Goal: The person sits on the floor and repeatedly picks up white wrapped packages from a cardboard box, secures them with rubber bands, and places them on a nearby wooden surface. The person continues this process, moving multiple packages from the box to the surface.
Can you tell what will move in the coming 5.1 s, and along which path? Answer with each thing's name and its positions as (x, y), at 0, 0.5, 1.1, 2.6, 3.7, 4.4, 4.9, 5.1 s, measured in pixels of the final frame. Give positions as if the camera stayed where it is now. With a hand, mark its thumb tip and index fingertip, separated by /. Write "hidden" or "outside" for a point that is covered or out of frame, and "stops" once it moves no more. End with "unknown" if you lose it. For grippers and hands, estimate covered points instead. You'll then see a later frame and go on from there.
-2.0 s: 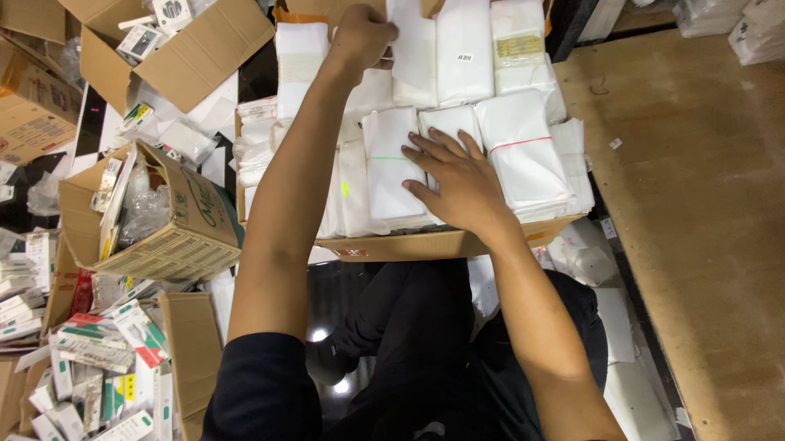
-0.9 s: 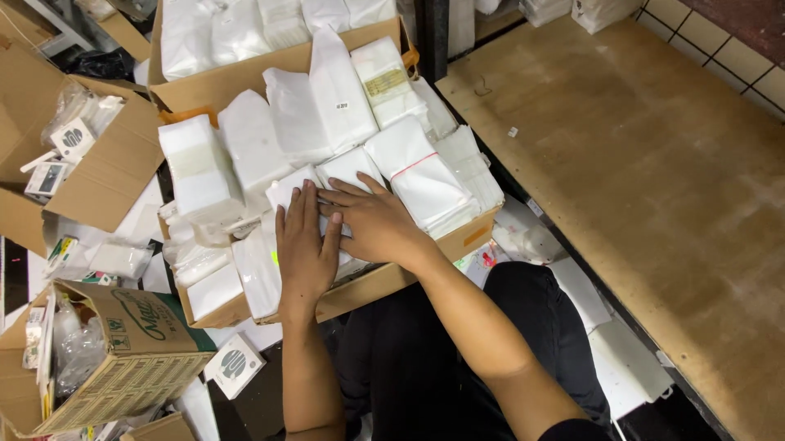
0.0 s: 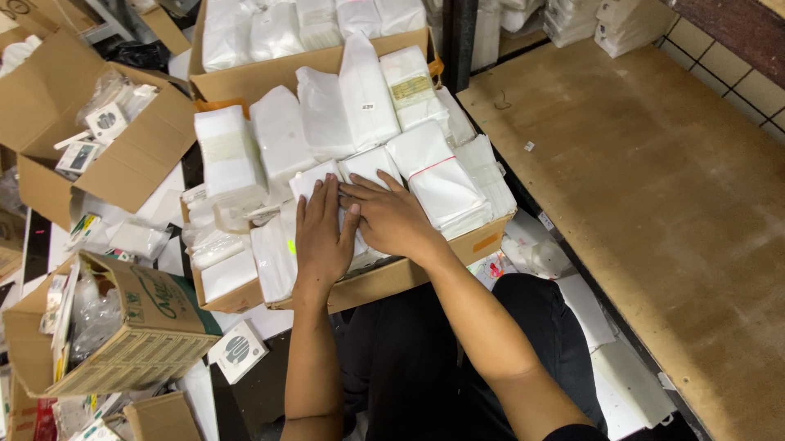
clear-wrapped white pack marked J6P: hidden hidden hidden (672, 169) (728, 251) (641, 272) (369, 225) (324, 233)
small neon green sticker: (291, 246) (291, 246) (291, 246) (291, 246) (291, 246) (291, 246) (299, 271) (309, 268)
left hand: (357, 205)/(335, 178) (453, 214)/(432, 175) (589, 156)/(567, 132) (637, 180)/(605, 164) (715, 264)/(681, 238) (622, 345)/(616, 283) (311, 274)/(294, 265) (304, 275)/(303, 272)
right hand: (360, 217)/(338, 204) (442, 224)/(431, 182) (581, 133)/(574, 139) (604, 248)/(608, 247) (740, 268)/(743, 268) (670, 343)/(694, 286) (394, 255)/(403, 213) (351, 246)/(353, 225)

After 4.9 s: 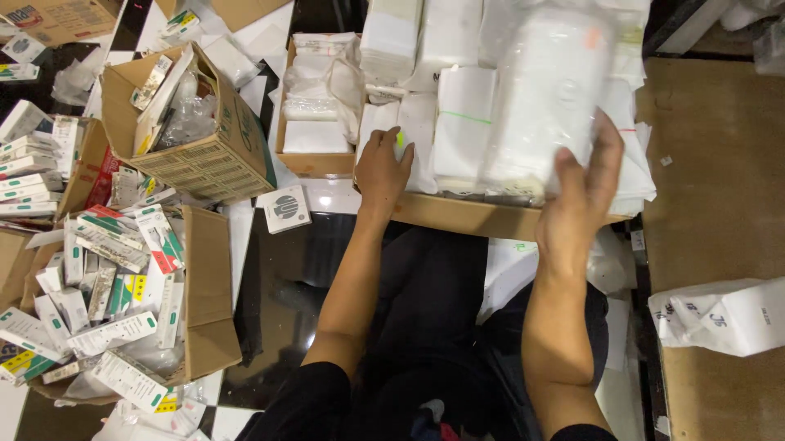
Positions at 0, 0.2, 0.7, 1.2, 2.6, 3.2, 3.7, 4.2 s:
clear-wrapped white pack marked J6P: (548, 104) (482, 97) (505, 81) (493, 100) (415, 124) (405, 123) (402, 129) (402, 129)
small neon green sticker: (400, 140) (420, 137) (505, 126) (579, 139) hidden hidden hidden hidden
left hand: (411, 147)/(398, 131) (402, 146)/(402, 143) (502, 136)/(493, 104) (509, 123)/(439, 68) (397, 131)/(389, 106) (412, 139)/(418, 108) (427, 135)/(425, 92) (425, 125)/(449, 101)
right hand: (552, 149)/(592, 107) (501, 124)/(515, 103) (489, 139)/(503, 109) (593, 120)/(599, 97) (400, 170)/(394, 150) (439, 145)/(451, 119) (436, 149)/(456, 118) (449, 152)/(460, 125)

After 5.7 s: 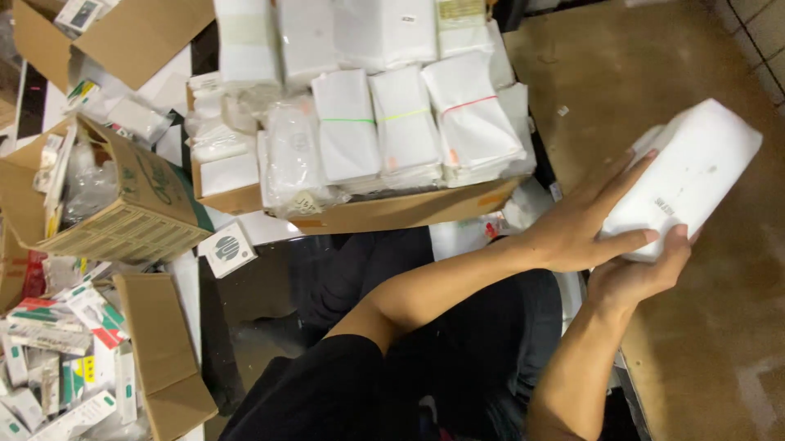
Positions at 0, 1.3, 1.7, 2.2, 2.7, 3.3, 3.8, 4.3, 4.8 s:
white paper package marked J6: (683, 180) (316, 15) (314, 21) stops
white paper package marked J6: (640, 145) (640, 145) (640, 145) (680, 226) (681, 219) outside (366, 4) (388, 23) (388, 23)
left hand: (644, 238)/(648, 159) (332, 35)/outside (643, 192)/(657, 157) (656, 229)/(658, 206) (647, 240)/(650, 200) outside (381, 19)/outside (441, 38)/outside (605, 216)/(631, 188)
right hand: (680, 236)/(686, 193) (356, 25)/(356, 7) (690, 155)/(704, 141) (662, 233)/(706, 233) (679, 246)/(715, 220) outside outside (450, 28)/(445, 18) (618, 201)/(612, 199)

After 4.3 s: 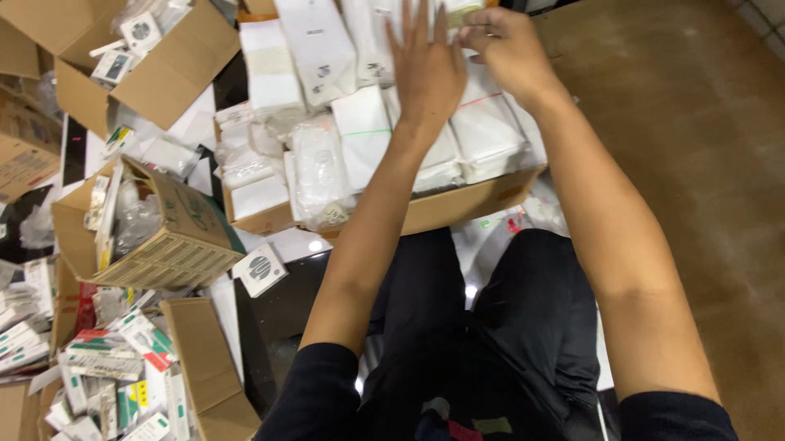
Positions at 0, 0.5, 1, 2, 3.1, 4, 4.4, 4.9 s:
clear-wrapped white pack: hidden hidden hidden hidden (661, 196) (695, 204) (642, 161) (528, 138)
left hand: (458, 44)/(442, 8) (636, 201)/(660, 170) (596, 174)/(598, 146) (580, 182)/(589, 162) (647, 221)/(629, 188) (669, 234)/(683, 194) (625, 216)/(625, 172) (530, 172)/(534, 153)
right hand: (468, 33)/(461, 24) (650, 184)/(642, 182) (601, 113)/(601, 117) (624, 45)/(629, 51) (645, 261)/(641, 248) (679, 234)/(664, 225) (643, 189)/(670, 176) (539, 158)/(543, 133)

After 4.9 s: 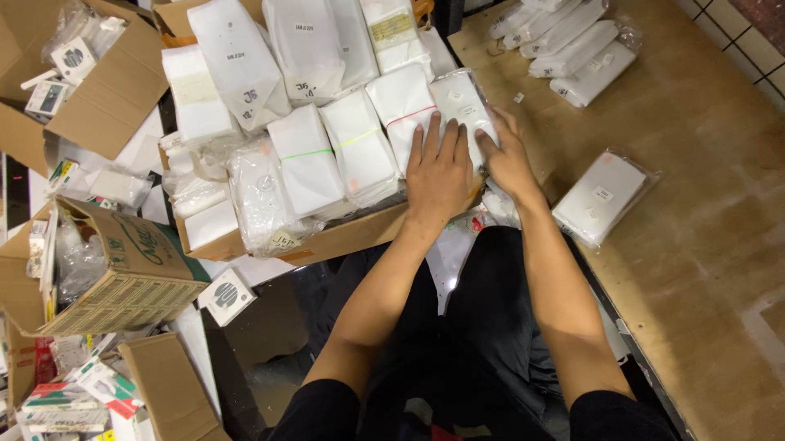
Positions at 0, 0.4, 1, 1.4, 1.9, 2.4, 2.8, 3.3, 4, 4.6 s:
clear-wrapped white pack marked J8P: (601, 197) (601, 197) (612, 168) (622, 163) (606, 169) (478, 98) (465, 100) (439, 71) (402, 108) (402, 108)
left hand: (463, 146)/(463, 125) (469, 148)/(467, 126) (594, 191)/(581, 162) (588, 181)/(594, 158) (583, 187)/(575, 163) (513, 155)/(482, 114) (509, 157)/(481, 113) (504, 145)/(475, 91) (449, 211)/(454, 189) (461, 165)/(470, 134)
right hand: (478, 133)/(480, 107) (480, 132)/(481, 110) (603, 164)/(628, 159) (615, 172)/(648, 171) (606, 174)/(624, 175) (503, 108)/(508, 75) (503, 108)/(500, 81) (502, 79)/(501, 49) (474, 196)/(474, 171) (460, 164)/(469, 140)

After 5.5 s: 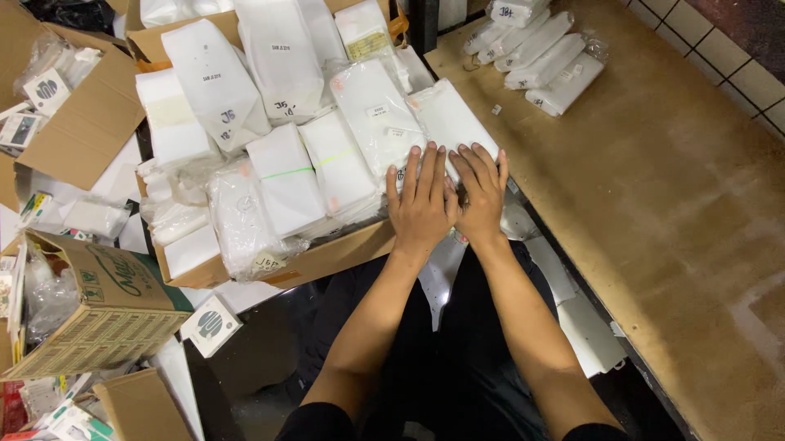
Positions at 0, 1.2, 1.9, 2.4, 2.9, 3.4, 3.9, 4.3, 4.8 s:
clear-wrapped white pack with small labels: (567, 83) (567, 83) (553, 147) (557, 166) (446, 127) (448, 121) (450, 119) (463, 133) (463, 133)
left hand: (445, 179)/(445, 147) (550, 105)/(531, 102) (549, 166)/(530, 150) (554, 197)/(565, 166) (487, 155)/(493, 127) (485, 145)/(488, 124) (487, 145)/(491, 126) (577, 171)/(591, 149) (538, 103)/(522, 97)
right hand: (443, 174)/(449, 152) (562, 107)/(573, 100) (568, 172)/(573, 163) (570, 199)/(584, 179) (501, 134)/(482, 127) (495, 127)/(477, 124) (499, 129)/(483, 120) (571, 146)/(553, 135) (551, 96)/(564, 94)

